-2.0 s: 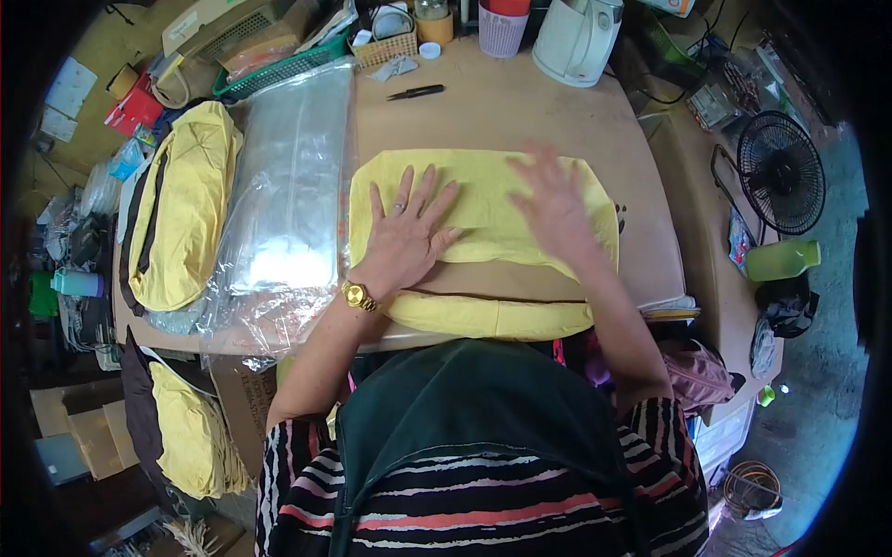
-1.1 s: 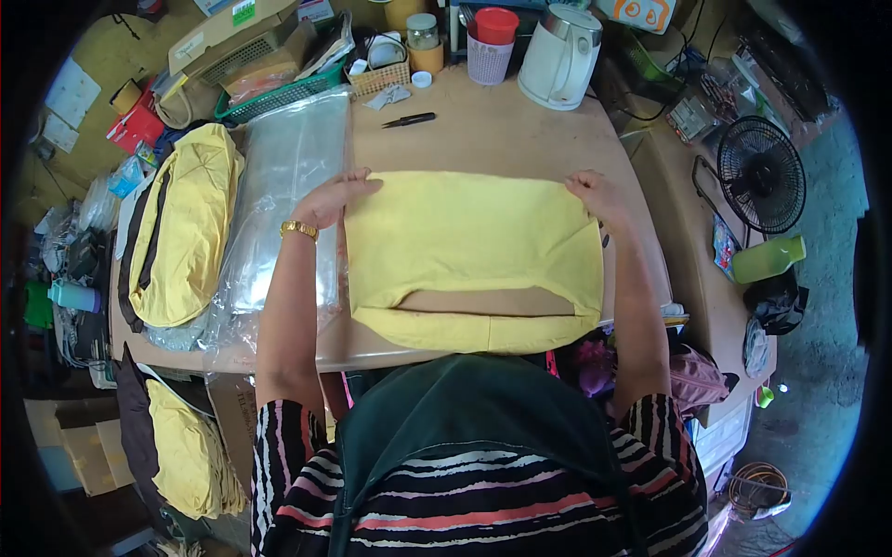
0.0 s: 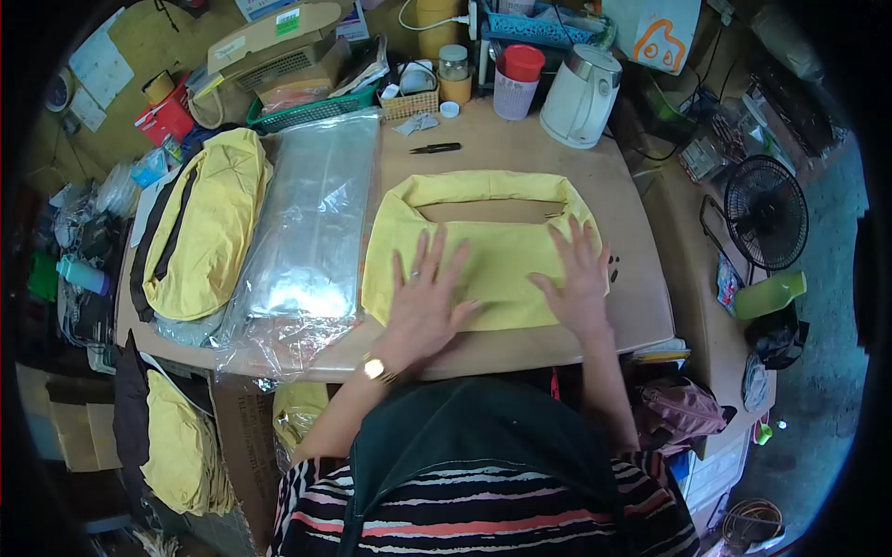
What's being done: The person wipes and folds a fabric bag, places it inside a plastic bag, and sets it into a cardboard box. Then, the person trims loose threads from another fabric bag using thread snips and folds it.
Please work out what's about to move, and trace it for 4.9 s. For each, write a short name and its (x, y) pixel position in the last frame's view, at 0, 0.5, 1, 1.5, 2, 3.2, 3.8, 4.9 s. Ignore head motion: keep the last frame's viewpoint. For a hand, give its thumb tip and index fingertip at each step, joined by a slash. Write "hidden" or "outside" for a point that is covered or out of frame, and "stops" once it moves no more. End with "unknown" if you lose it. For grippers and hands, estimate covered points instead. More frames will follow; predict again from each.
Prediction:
small grey wiping cloth: (415, 124) (415, 124) (415, 124) (415, 124) (415, 124) (415, 124) (466, 174) (502, 228)
left hand: (469, 305)/(459, 247) (451, 297)/(438, 255) (348, 338)/(340, 344) (291, 311)/(282, 278) (288, 308)/(288, 270) (295, 279)/(281, 253) (459, 293)/(468, 284) (496, 306)/(492, 243)
right hand: (537, 270)/(555, 230) (518, 279)/(537, 238) (525, 269)/(536, 231) (309, 302)/(306, 279) (409, 325)/(399, 297) (456, 142)/(453, 135) (477, 102)/(481, 107) (518, 229)/(510, 222)

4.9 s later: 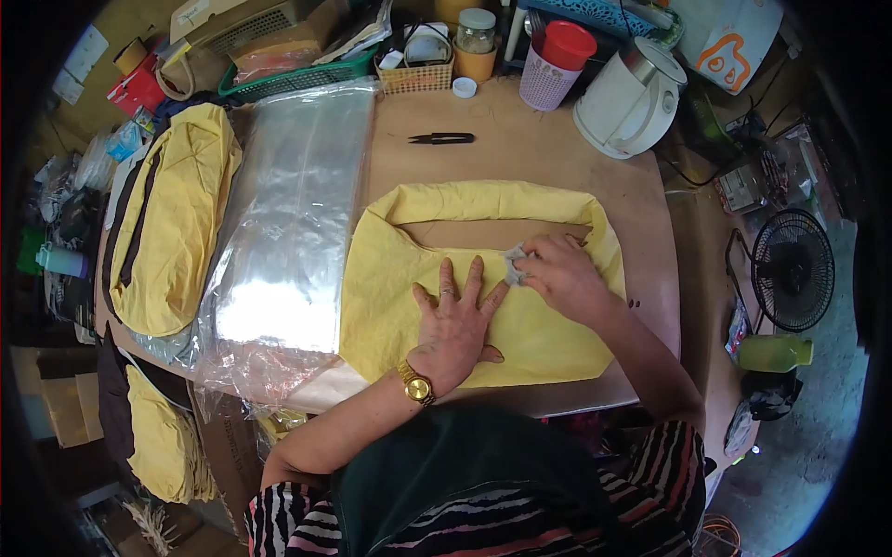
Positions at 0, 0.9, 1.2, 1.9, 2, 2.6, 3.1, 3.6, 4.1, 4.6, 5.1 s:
small grey wiping cloth: (516, 266) (494, 256) (488, 253) (473, 255) (476, 253) (478, 252) (477, 252) (479, 249) (516, 213) (497, 255) (469, 262)
right hand: (536, 269)/(527, 261) (508, 265)/(498, 259) (503, 261)/(499, 259) (489, 261)/(480, 251) (491, 262)/(483, 255) (501, 259)/(488, 255) (499, 259)/(488, 255) (500, 255)/(492, 249) (523, 225)/(522, 218) (512, 258)/(505, 261) (485, 256)/(481, 259)

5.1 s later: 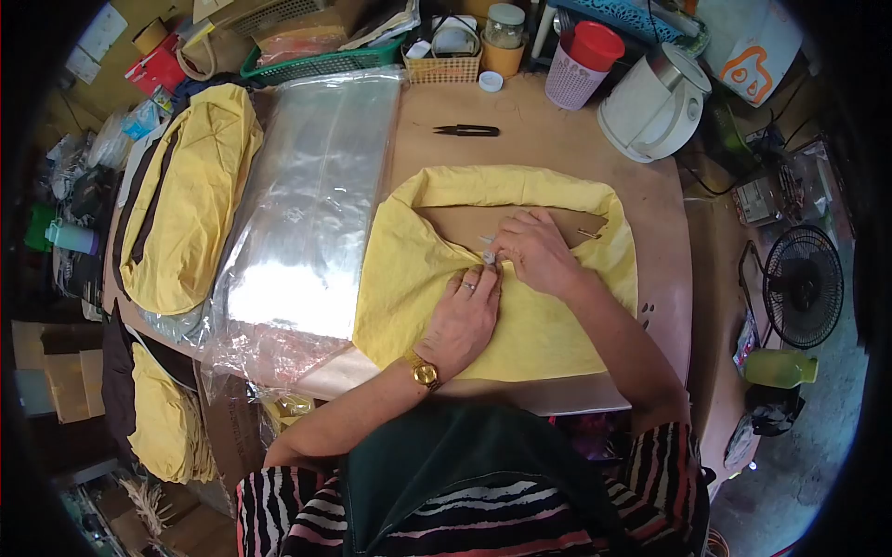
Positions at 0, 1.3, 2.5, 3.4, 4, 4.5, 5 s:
yellow fabric shoulder bag: (498, 290) (525, 261) stops
small grey wiping cloth: (491, 255) (414, 139) stops
clear plastic bag: hidden hidden hidden (257, 307) (255, 369) (118, 514) (259, 385)
left hand: (490, 304)/(499, 268) (232, 373)/(222, 341) (247, 301)/(240, 283) (241, 352)/(247, 340) (253, 428)/(264, 432) (102, 501)/(91, 487) (380, 408)/(367, 363)
right hand: (506, 250)/(502, 253) (243, 329)/(223, 322) (290, 349)/(281, 304) (249, 356)/(239, 299) (261, 329)/(242, 275) (275, 403)/(257, 357) (407, 318)/(390, 314)

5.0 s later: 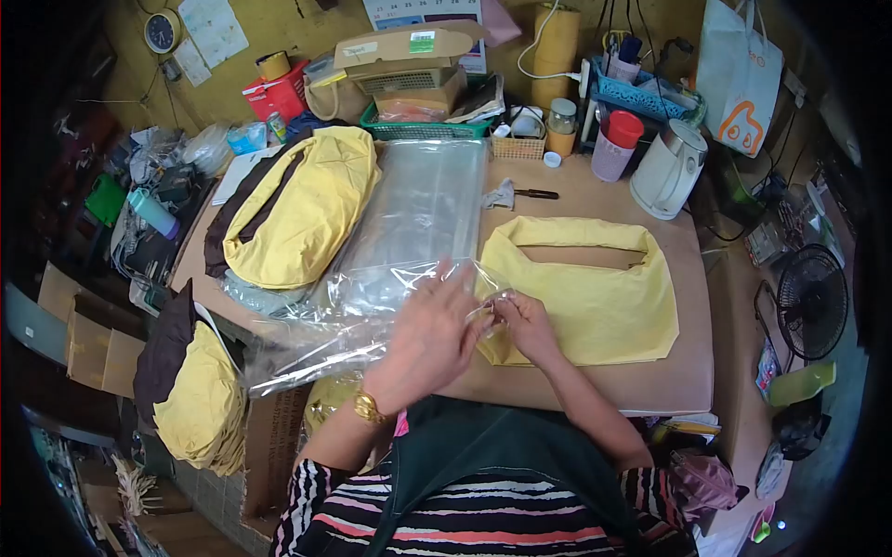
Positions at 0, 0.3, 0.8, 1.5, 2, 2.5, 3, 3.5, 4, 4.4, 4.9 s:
clear plastic bag: (374, 330) (429, 331) (459, 355) (476, 351) (475, 357) (476, 358) (467, 361) (467, 355) stops
left hand: (484, 336)/(480, 303) (449, 306)/(432, 290) (470, 328)/(461, 309) (473, 305)/(467, 267) (478, 302)/(477, 276) (484, 278)/(483, 301) (482, 279)/(490, 301) (483, 279)/(483, 278) (481, 277)/(483, 272) (482, 283)/(483, 271) (485, 286)/(486, 272)
right hand: (497, 301)/(483, 301) (570, 285)/(550, 286) (569, 294)/(585, 262) (516, 318)/(524, 282) (496, 321)/(508, 307) (504, 294)/(517, 307) (479, 293)/(496, 306) (498, 291)/(501, 299) (507, 280)/(511, 293) (515, 282)/(515, 290) (507, 293)/(508, 299)

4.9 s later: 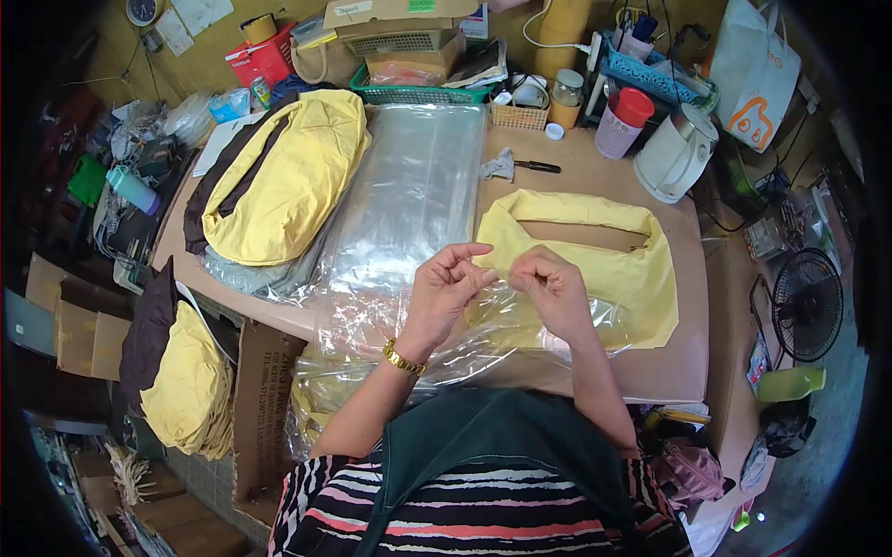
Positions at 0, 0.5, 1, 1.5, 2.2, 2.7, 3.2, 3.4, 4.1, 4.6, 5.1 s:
clear plastic bag: (467, 341) (473, 341) (473, 343) (472, 344) (436, 327) (423, 332) (441, 312) (460, 310) (504, 312) (525, 312) (479, 296)
left hand: (488, 269)/(489, 252) (485, 269)/(482, 245) (501, 283)/(492, 286) (505, 306)/(490, 330) (462, 223)/(459, 242) (497, 224)/(487, 238) (406, 155)/(407, 179) (401, 145)/(403, 168) (419, 263)/(401, 269) (449, 259)/(446, 262) (373, 167)/(393, 172)
right hand: (512, 277)/(513, 283) (501, 284)/(510, 282) (520, 262)/(519, 271) (519, 266)/(521, 282) (483, 375)/(472, 354) (482, 303)/(481, 268) (539, 408)/(521, 384) (562, 401)/(544, 379) (635, 302)/(635, 318) (673, 272)/(667, 275) (603, 330)/(596, 322)

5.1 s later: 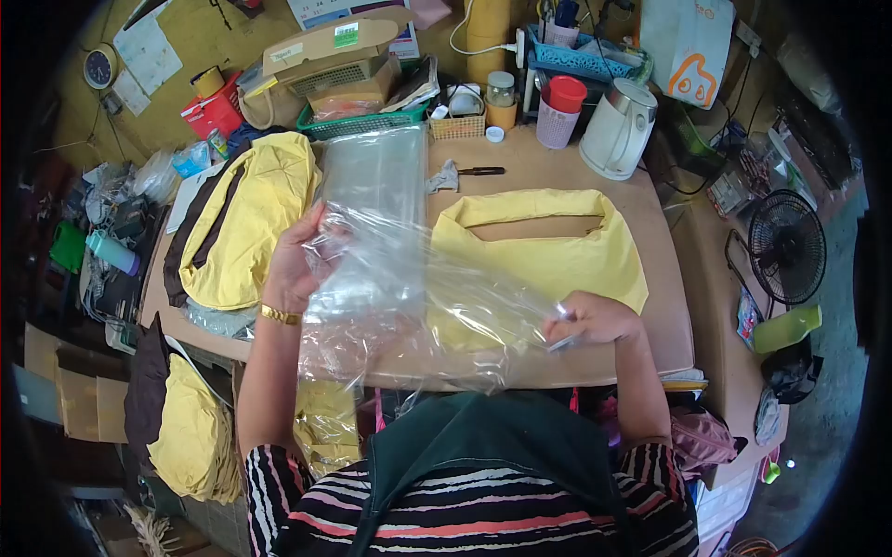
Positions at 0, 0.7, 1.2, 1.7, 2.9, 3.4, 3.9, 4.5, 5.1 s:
yellow fabric shoulder bag: (538, 273) (538, 273) (538, 273) (538, 273) (538, 273) (538, 273) (538, 273) (525, 281) (560, 285)
clear plastic bag: (425, 304) (439, 320) (422, 296) (423, 302) (467, 328) (501, 160) (437, 209) (470, 208) (465, 210)
left hand: (312, 203)/(330, 205) (379, 261)/(378, 275) (324, 220)/(338, 223) (321, 211)/(335, 233) (354, 307)/(364, 317) (350, 252)/(396, 222) (505, 302)/(485, 285) (522, 302)/(488, 276) (482, 302)/(476, 284)
right hand: (559, 315)/(552, 309) (557, 345)/(555, 341) (535, 355)/(530, 347) (578, 293)/(556, 318) (619, 330)/(589, 296) (592, 212)/(588, 190) (579, 302)/(597, 269) (627, 334)/(616, 312) (530, 262)/(523, 252)

